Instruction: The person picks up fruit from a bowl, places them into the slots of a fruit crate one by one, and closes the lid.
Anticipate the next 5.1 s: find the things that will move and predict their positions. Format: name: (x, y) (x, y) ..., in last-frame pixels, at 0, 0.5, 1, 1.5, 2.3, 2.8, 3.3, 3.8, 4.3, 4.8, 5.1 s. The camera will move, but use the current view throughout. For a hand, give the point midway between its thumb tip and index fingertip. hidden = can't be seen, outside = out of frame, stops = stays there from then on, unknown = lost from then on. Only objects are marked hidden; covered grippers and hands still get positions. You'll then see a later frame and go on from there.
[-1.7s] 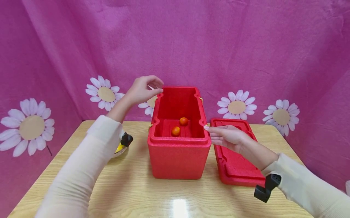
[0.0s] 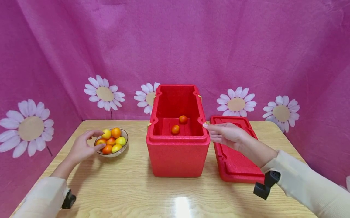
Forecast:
red-yellow nectarine: (101, 144) (101, 143) (101, 143) (100, 142) (120, 134) (128, 129) (135, 123) (138, 116) (137, 108) (141, 100) (147, 90)
left hand: (110, 138) (109, 140) (109, 141) (109, 139) (126, 132) (134, 126) (141, 120) (142, 114) (142, 106) (146, 98) (151, 89)

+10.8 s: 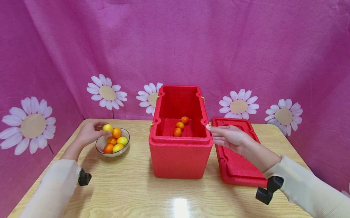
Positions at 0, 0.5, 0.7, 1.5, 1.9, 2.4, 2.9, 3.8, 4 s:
yellow lemon: (108, 129) (114, 125) (117, 123) (128, 119) (131, 117) (138, 113) (149, 104) (179, 84) (185, 79)
left hand: (115, 127) (121, 123) (124, 121) (133, 118) (137, 116) (143, 112) (153, 103) (182, 84) (188, 79)

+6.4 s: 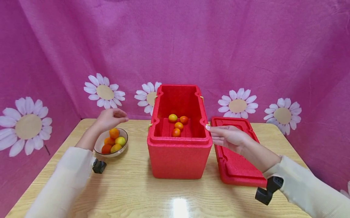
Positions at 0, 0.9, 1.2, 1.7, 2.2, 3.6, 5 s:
orange: (114, 133) (114, 133) (114, 133) (114, 134) (115, 132) (129, 126) (133, 120)
left hand: (132, 117) (119, 131) (120, 132) (121, 131) (122, 130) (134, 123) (138, 117)

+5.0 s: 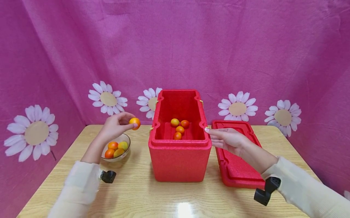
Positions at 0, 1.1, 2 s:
orange: (135, 124) (141, 104) (171, 89)
left hand: (140, 121) (146, 102) (175, 88)

